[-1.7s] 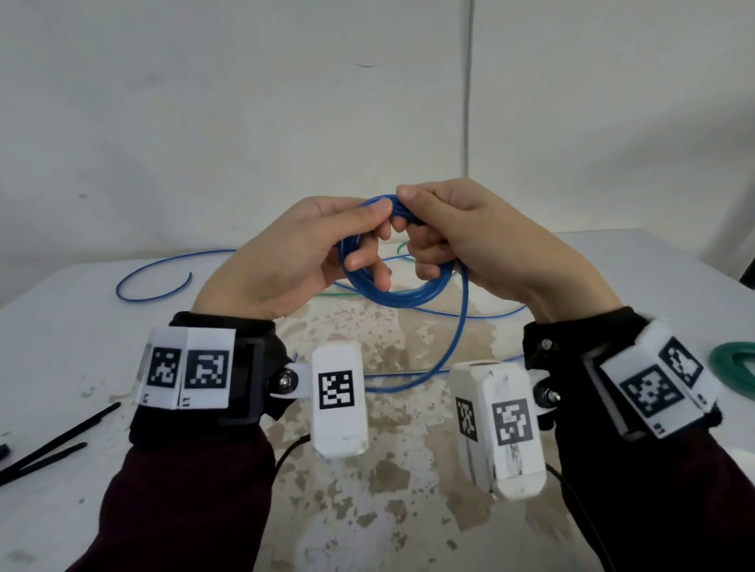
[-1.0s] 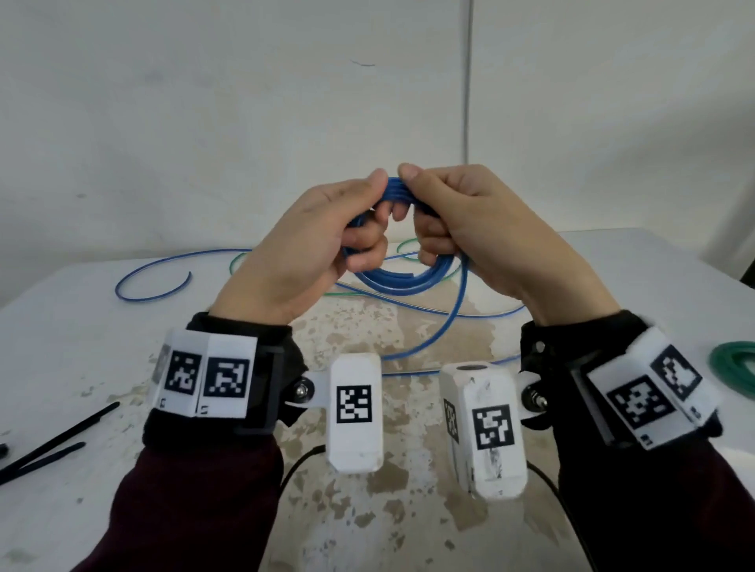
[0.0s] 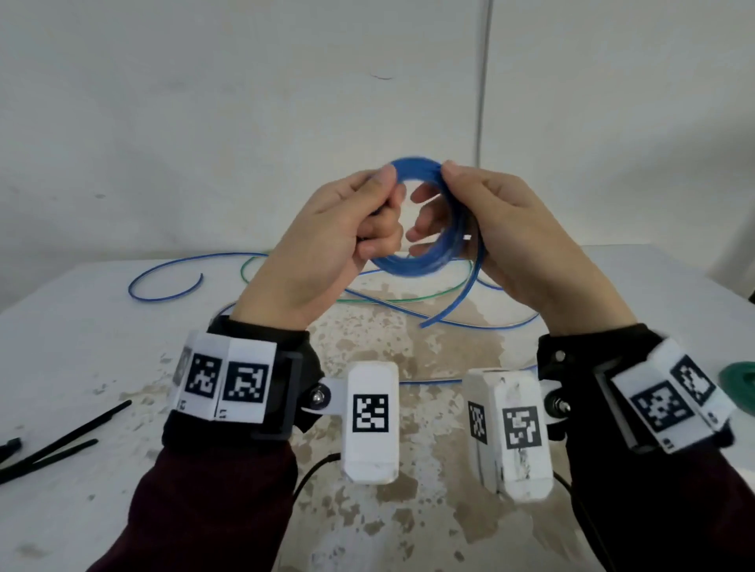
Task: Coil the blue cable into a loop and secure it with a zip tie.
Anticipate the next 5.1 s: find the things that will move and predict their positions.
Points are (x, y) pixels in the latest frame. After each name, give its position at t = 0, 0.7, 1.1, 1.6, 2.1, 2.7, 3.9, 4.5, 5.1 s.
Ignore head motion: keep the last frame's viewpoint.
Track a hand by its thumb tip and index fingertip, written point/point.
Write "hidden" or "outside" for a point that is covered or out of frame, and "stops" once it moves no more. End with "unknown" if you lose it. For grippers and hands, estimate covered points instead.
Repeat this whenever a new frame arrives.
blue cable: (415, 217) (416, 252) (381, 230) (381, 226) (396, 254) (379, 247) (383, 237) (248, 360) (138, 424)
left hand: (385, 172)/(394, 207) (391, 199)/(407, 205) (357, 169)/(357, 184) (354, 167)/(357, 182) (370, 197)/(398, 211) (365, 183)/(380, 193) (370, 170)/(399, 168) (158, 271)/(204, 280) (2, 448)/(10, 430)
right hand: (445, 169)/(412, 201) (432, 187)/(407, 226) (419, 198)/(387, 230) (420, 198)/(394, 226) (412, 206)/(400, 240) (410, 215)/(389, 240) (422, 194)/(387, 218) (284, 296)/(270, 348) (181, 360)/(154, 411)

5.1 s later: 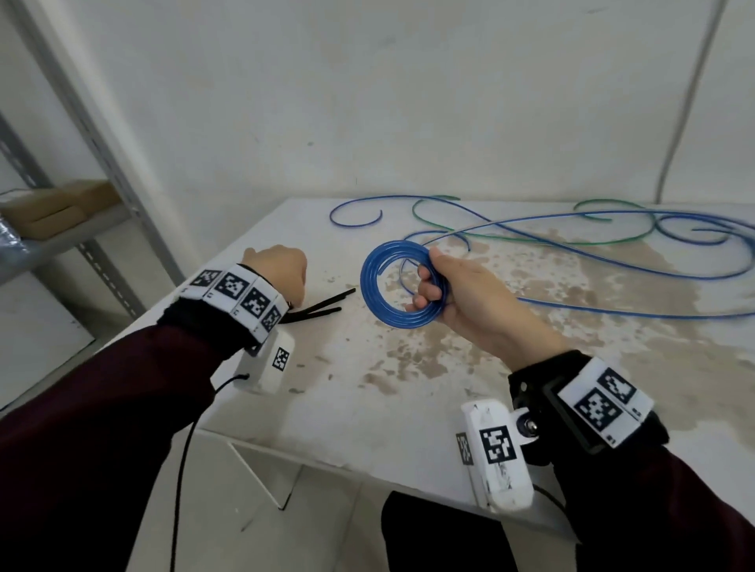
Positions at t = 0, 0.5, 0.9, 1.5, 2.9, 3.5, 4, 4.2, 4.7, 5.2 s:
blue cable: (403, 284) (397, 295) (429, 292) (612, 292) (603, 324) (590, 311) (573, 307) (581, 299) (568, 302) (572, 317)
black zip tie: hidden (290, 281) (373, 254) (574, 216) (612, 305) (604, 279) (604, 252) (604, 244) (606, 262) (618, 272)
left hand: (295, 299)/(296, 290) (282, 279)/(278, 279) (396, 207)/(387, 225) (529, 217)/(561, 222) (578, 256)/(587, 275) (604, 257)/(601, 270) (587, 253)/(586, 264) (587, 246)/(589, 253) (590, 250)/(609, 248) (606, 265)/(633, 265)
right hand: (431, 246)/(420, 275) (422, 256)/(413, 283) (446, 244)/(443, 280) (624, 243)/(627, 282) (610, 271)/(619, 309) (606, 259)/(592, 296) (614, 261)/(613, 270) (617, 245)/(629, 278) (607, 254)/(609, 286) (622, 244)/(619, 257)

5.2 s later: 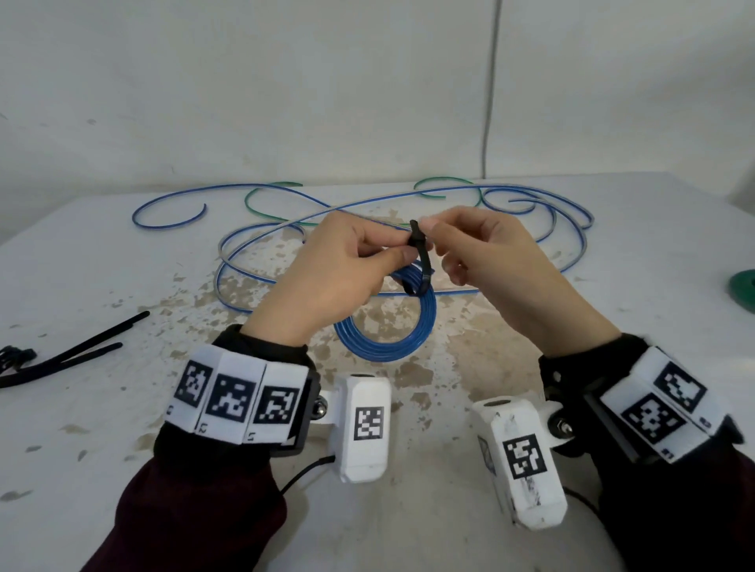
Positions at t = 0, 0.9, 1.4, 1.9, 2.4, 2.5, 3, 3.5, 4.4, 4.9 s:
blue cable: (385, 313) (393, 327) (397, 328) (408, 329) (417, 329) (418, 323) (408, 336) (399, 338) (572, 266) outside
black zip tie: (421, 256) (433, 235) (426, 234) (436, 233) (444, 237) (443, 232) (434, 238) (429, 242) (587, 203) outside
left hand: (410, 249)/(434, 245) (408, 259)/(426, 275) (401, 255)/(427, 272) (433, 248)/(434, 276) (437, 260)/(439, 286) (435, 258)/(447, 279) (436, 255)/(445, 284) (432, 257)/(433, 292) (531, 204)/(550, 223) (547, 241)/(563, 244)
right hand: (420, 223)/(420, 238) (422, 238)/(427, 238) (411, 236)/(422, 239) (422, 233)/(431, 239) (430, 230)/(444, 235) (432, 221)/(444, 226) (418, 234)/(433, 263) (416, 234)/(431, 266) (597, 226)/(588, 214) outside

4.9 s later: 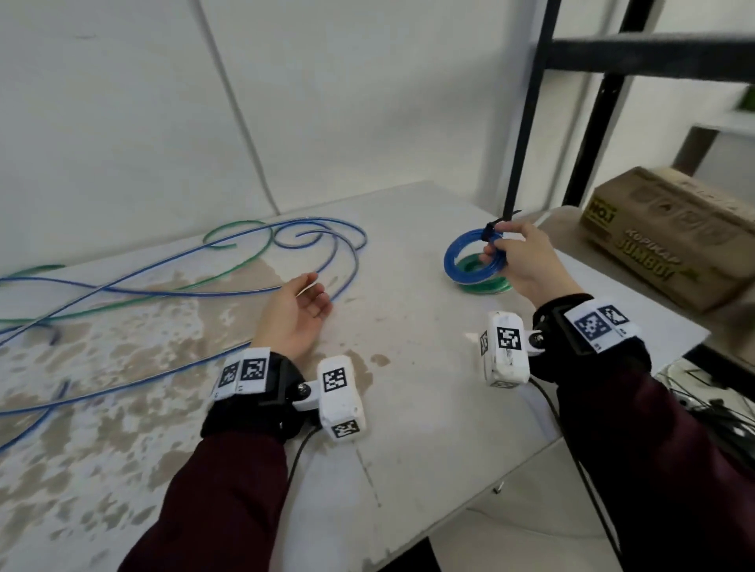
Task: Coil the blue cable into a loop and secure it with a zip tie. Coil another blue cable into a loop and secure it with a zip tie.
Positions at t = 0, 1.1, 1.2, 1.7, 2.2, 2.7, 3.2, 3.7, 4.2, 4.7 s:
blue cable: (475, 256) (491, 259) (496, 256) (477, 267) (476, 270) (476, 255) (479, 268) (475, 252) (475, 253) (458, 258)
black zip tie: (493, 226) (502, 236) (506, 232) (486, 239) (477, 245) (484, 241) (468, 238) (494, 233) (495, 231) (473, 237)
left hand: (307, 278)/(315, 279) (304, 283)/(311, 284) (304, 282)/(312, 284) (304, 284)/(311, 285) (305, 284)/(312, 285) (303, 283)/(312, 284) (303, 284)/(312, 284) (304, 285)/(311, 284) (303, 284)/(312, 284) (210, 289)/(222, 297)
right hand: (501, 246)/(498, 232) (511, 255)/(515, 241) (514, 250)/(519, 236) (505, 244)/(499, 246) (488, 261)/(492, 252) (488, 245)/(498, 247) (483, 250)/(492, 248) (485, 240)/(508, 248) (481, 232)/(516, 233) (287, 276)/(294, 281)

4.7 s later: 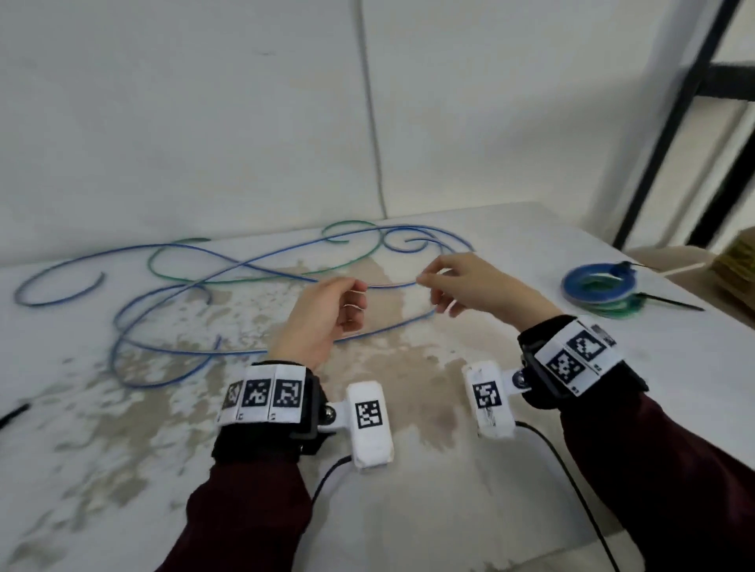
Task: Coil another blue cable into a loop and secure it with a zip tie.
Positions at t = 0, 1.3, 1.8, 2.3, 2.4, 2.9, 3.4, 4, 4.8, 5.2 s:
blue cable: (354, 337) (175, 195) (156, 131) (226, 137) (227, 132) (213, 177) (231, 213) (195, 184) (231, 188) (243, 226)
left hand: (351, 280)/(364, 288) (82, 195)/(95, 207) (193, 171)/(197, 187) (223, 151)/(231, 168) (235, 156)/(243, 172) (250, 154)/(252, 184) (274, 191)/(275, 209) (222, 164)/(227, 170) (246, 180)/(251, 178) (264, 211)/(281, 204)
right hand: (418, 278)/(421, 284) (297, 216)/(273, 187) (244, 146)/(247, 179) (322, 154)/(297, 162) (317, 141)/(294, 154) (289, 151)/(286, 174) (276, 193)/(277, 217) (271, 198)/(252, 221) (293, 174)/(283, 189) (274, 193)/(277, 230)

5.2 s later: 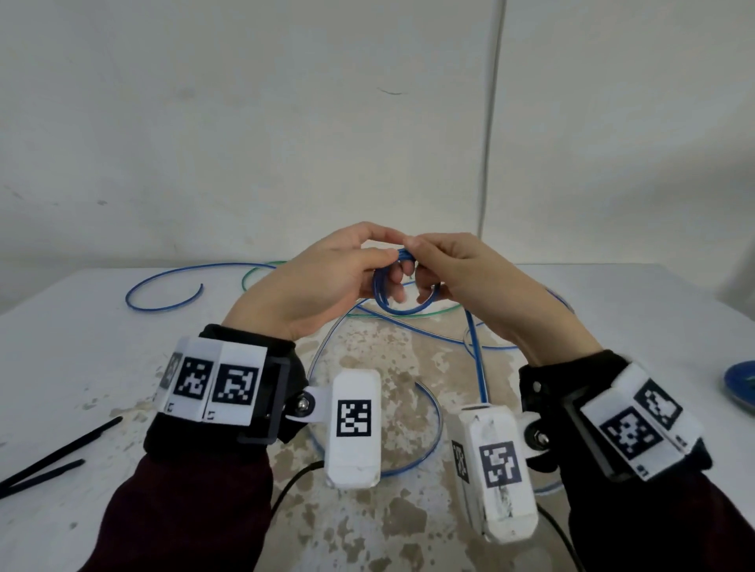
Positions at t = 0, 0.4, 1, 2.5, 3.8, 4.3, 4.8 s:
blue cable: (405, 282) (393, 257) (397, 267) (393, 233) (415, 273) (408, 284) (377, 224)
left hand: (391, 254)/(410, 247) (374, 226)/(376, 202) (389, 216)/(384, 259) (365, 184)/(370, 224) (407, 216)/(410, 253) (413, 249)/(406, 275) (351, 179)/(352, 211)
right hand: (406, 235)/(401, 276) (417, 224)/(391, 261) (412, 219)/(389, 262) (425, 203)/(406, 236) (421, 217)/(431, 263) (412, 228)/(415, 270) (424, 211)/(384, 232)

